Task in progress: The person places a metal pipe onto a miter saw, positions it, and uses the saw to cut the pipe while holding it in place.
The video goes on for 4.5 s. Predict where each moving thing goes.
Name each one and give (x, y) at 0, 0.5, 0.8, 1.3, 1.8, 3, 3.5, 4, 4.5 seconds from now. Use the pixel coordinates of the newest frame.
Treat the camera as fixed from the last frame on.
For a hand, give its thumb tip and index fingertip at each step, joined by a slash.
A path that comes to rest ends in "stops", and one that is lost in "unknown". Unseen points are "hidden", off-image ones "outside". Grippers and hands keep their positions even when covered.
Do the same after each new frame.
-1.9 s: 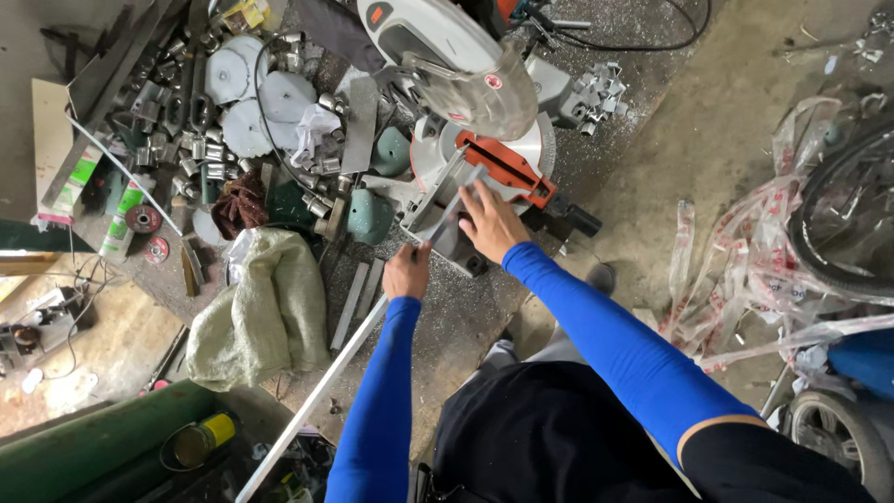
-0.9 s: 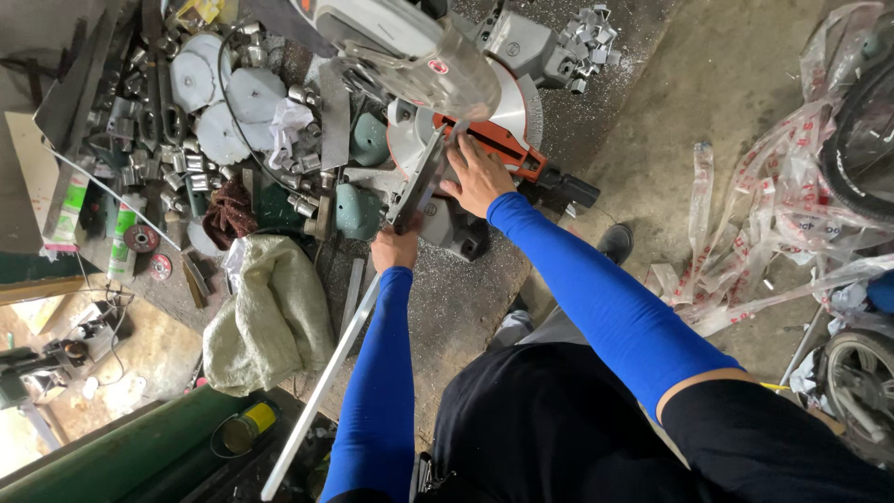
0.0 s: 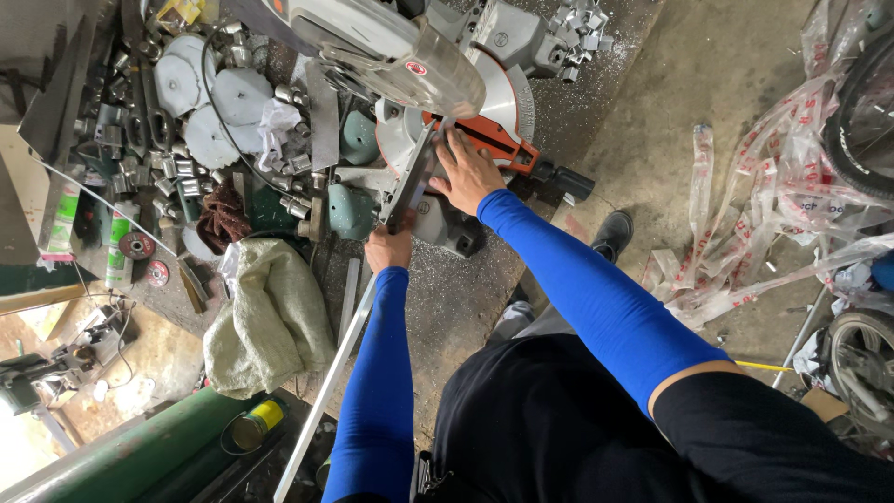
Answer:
left hand: (409, 216)/(394, 231) (407, 215)/(394, 231) (409, 210)/(394, 231) (408, 210)/(397, 232) (405, 215)/(395, 232) (412, 210)/(392, 232) (417, 199)/(378, 228) (420, 195)/(382, 219) (424, 195)/(386, 251)
right hand: (433, 181)/(440, 139) (431, 182)/(440, 141) (431, 183)/(440, 140) (431, 184)/(438, 140) (430, 183)/(437, 137) (431, 184)/(437, 138) (429, 187)/(436, 139) (440, 200)/(437, 165) (450, 225)/(429, 185)

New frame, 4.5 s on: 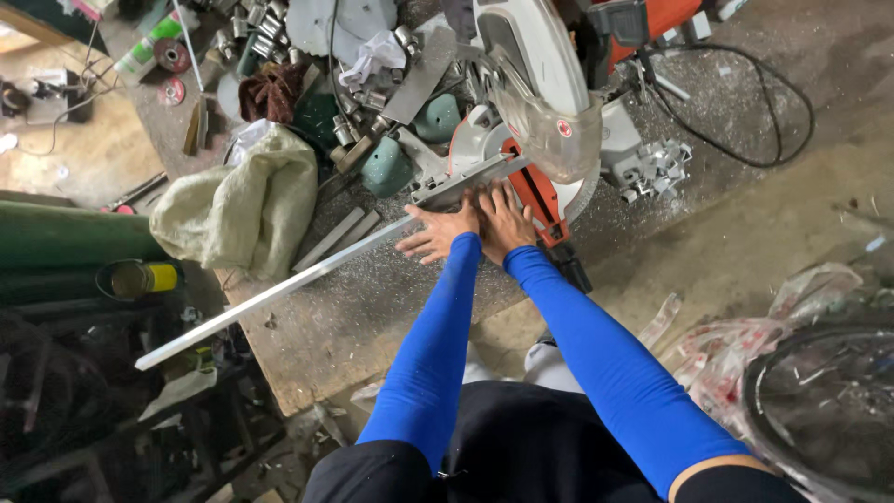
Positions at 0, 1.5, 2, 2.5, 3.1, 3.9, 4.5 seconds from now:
long silver square metal pipe: (332, 261) (335, 262) (341, 264) (319, 268) (321, 276) (310, 278) (309, 278)
orange and silver miter saw: (556, 115) (556, 115) (556, 115) (563, 100) (589, 109) (595, 132) (594, 136)

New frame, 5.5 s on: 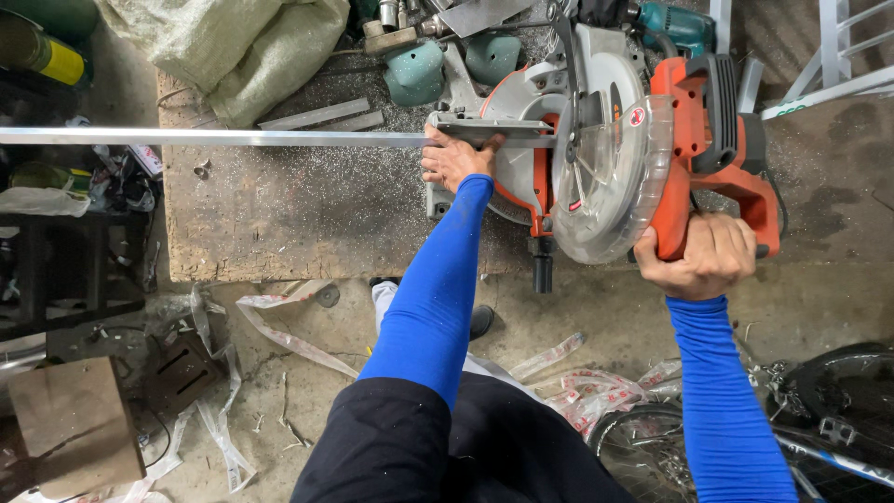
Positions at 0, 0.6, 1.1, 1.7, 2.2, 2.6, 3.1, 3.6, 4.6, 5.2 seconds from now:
long silver square metal pipe: (268, 137) (276, 137) (280, 136) (281, 134) (279, 132) (308, 144) (276, 152) (266, 153) (265, 158) (272, 150)
orange and silver miter saw: (631, 158) (630, 161) (628, 161) (625, 162) (620, 168) (627, 176) (607, 183) (597, 179) (596, 147) (604, 93)
left hand: (503, 137)/(422, 126) (504, 137)/(422, 127) (504, 136)/(422, 125) (505, 136)/(421, 124) (503, 136)/(420, 123) (495, 143)/(413, 130) (455, 174)/(418, 142) (452, 167)/(416, 150) (448, 165)/(411, 150) (443, 160)/(406, 146)
right hand: (652, 228)/(685, 227) (650, 232)/(685, 229) (646, 234)/(684, 230) (640, 239)/(675, 235) (635, 244)/(674, 233) (640, 250)/(682, 231) (630, 247)/(668, 231) (620, 237)/(657, 227) (678, 186)/(711, 167) (798, 57)/(774, 86)

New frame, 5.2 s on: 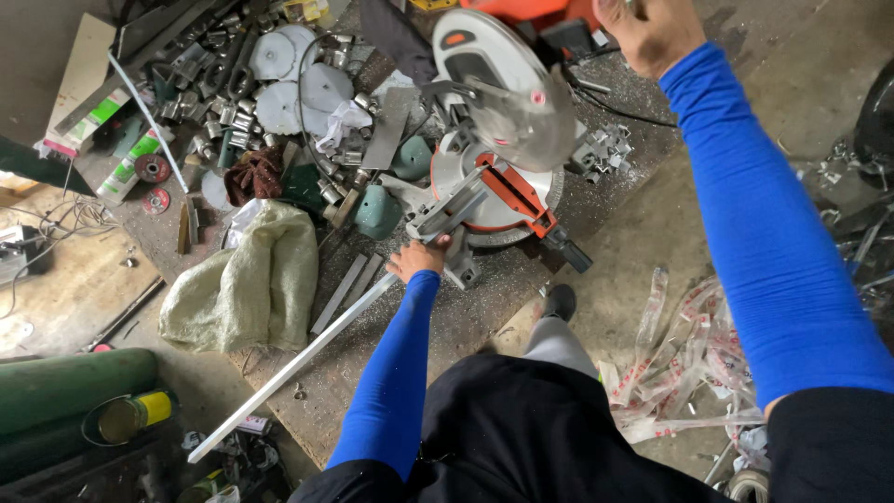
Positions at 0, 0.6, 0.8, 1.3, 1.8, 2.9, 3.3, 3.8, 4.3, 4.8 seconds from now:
long silver square metal pipe: (339, 324) (359, 304) (359, 304) (353, 305) (350, 313) (357, 296) stops
orange and silver miter saw: (511, 112) (542, 110) stops
left hand: (451, 237)/(420, 248) (459, 239)/(421, 242) (456, 243)/(420, 243) (450, 245)/(414, 244) (419, 257)/(394, 253) (444, 228)/(426, 239) stops
right hand: outside/(610, 16) (527, 184)/(545, 171) (519, 182)/(536, 164) (627, 181)/(640, 178) (585, 271)/(586, 264) (480, 211)/(490, 186) stops

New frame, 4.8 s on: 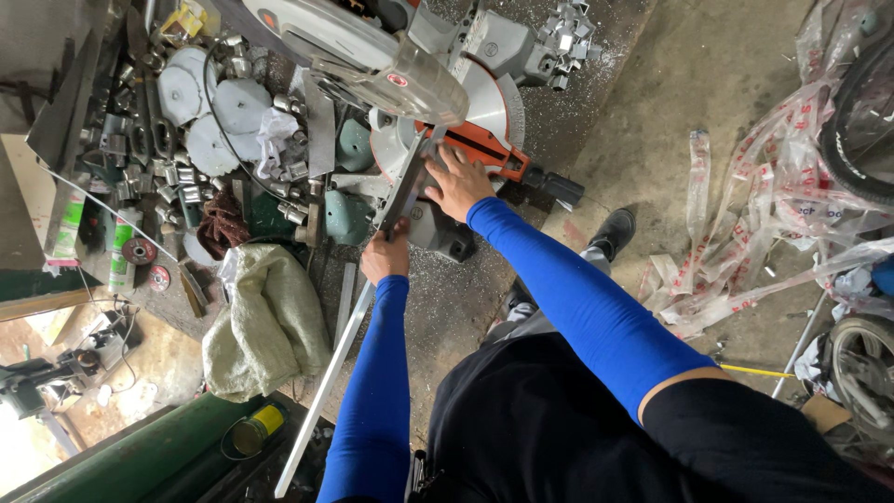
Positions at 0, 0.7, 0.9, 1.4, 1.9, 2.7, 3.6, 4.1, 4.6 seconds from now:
long silver square metal pipe: (358, 316) (343, 312) (346, 310) (347, 307) (350, 302) (353, 298) stops
left hand: (402, 221)/(392, 237) (403, 203)/(366, 240) (403, 206)/(368, 243) (398, 217)/(378, 247) stops
right hand: (430, 190)/(429, 160) (436, 205)/(427, 168) stops

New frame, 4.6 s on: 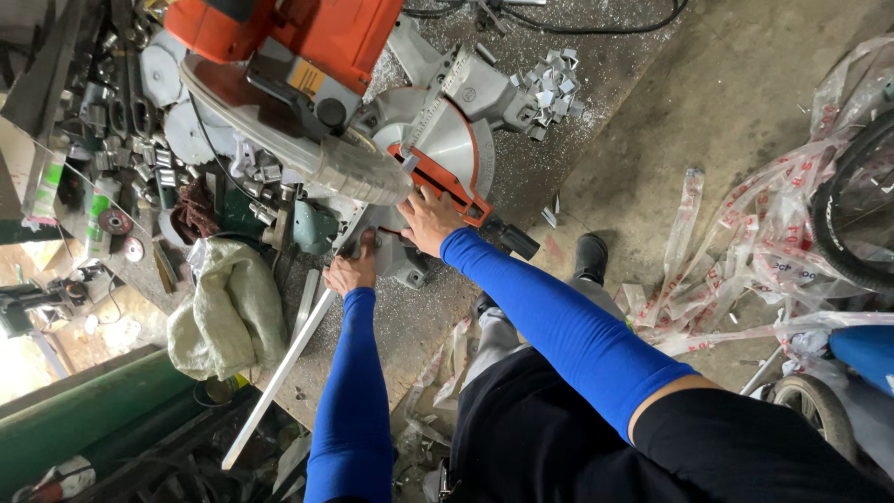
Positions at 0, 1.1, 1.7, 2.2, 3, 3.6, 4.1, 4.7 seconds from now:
long silver square metal pipe: (317, 314) (323, 345) (322, 346) (321, 348) (320, 354) stops
orange and silver miter saw: (349, 120) (349, 120) (349, 120) (367, 121) (392, 123) (409, 118) (421, 121) (428, 126)
left hand: (369, 233)/(351, 256) (398, 219)/(353, 273) (402, 210)/(356, 271) (397, 203)/(355, 269) stops
right hand: (404, 233)/(400, 195) (425, 225)/(408, 207) (431, 261)/(413, 230) unknown

